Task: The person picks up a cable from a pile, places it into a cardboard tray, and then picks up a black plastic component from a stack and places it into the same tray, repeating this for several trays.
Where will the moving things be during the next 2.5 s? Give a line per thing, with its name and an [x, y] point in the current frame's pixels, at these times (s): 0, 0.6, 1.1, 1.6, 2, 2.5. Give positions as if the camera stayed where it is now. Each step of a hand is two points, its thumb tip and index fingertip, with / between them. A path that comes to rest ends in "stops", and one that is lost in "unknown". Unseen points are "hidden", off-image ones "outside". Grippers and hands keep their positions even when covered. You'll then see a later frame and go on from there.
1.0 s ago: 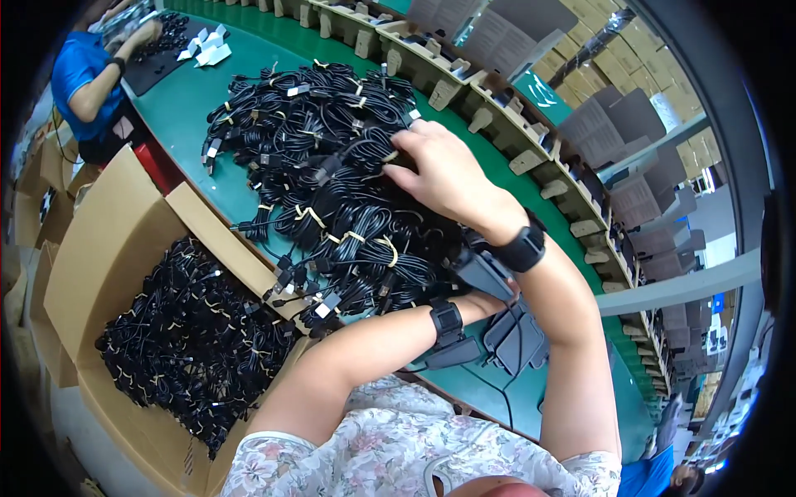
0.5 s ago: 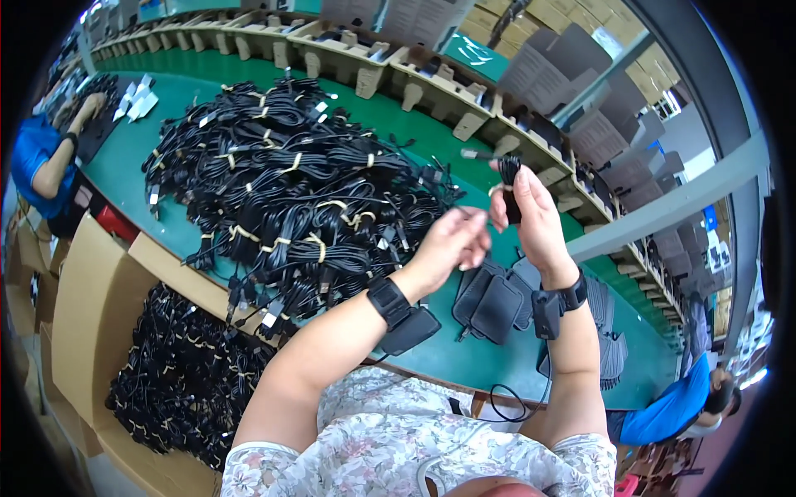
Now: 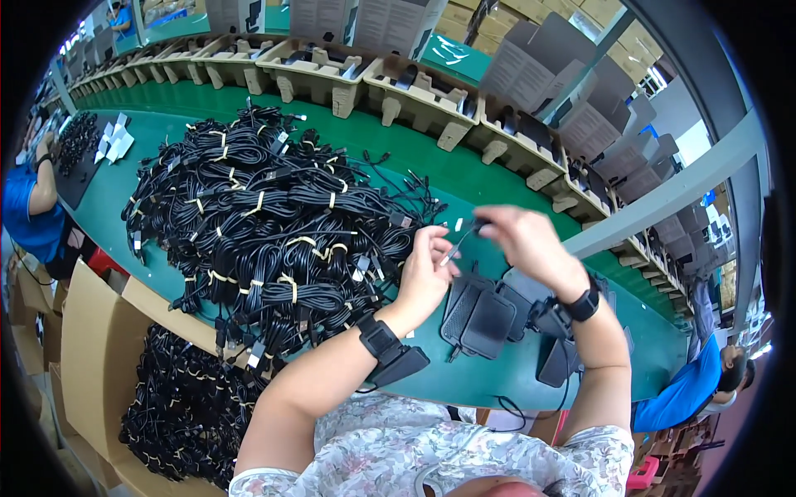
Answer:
coiled black USB cable: [481, 226] [501, 150] [507, 117] [506, 115] hidden hidden
left hand: [454, 258]/[452, 236] [451, 277]/[459, 255] [451, 277]/[458, 255] [444, 276]/[454, 257] [448, 274]/[459, 258] [443, 273]/[454, 253]
right hand: [488, 231]/[479, 216] [507, 101]/[510, 106] [507, 107]/[509, 111] [512, 116]/[513, 116] [512, 116]/[519, 116] [495, 340]/[478, 305]

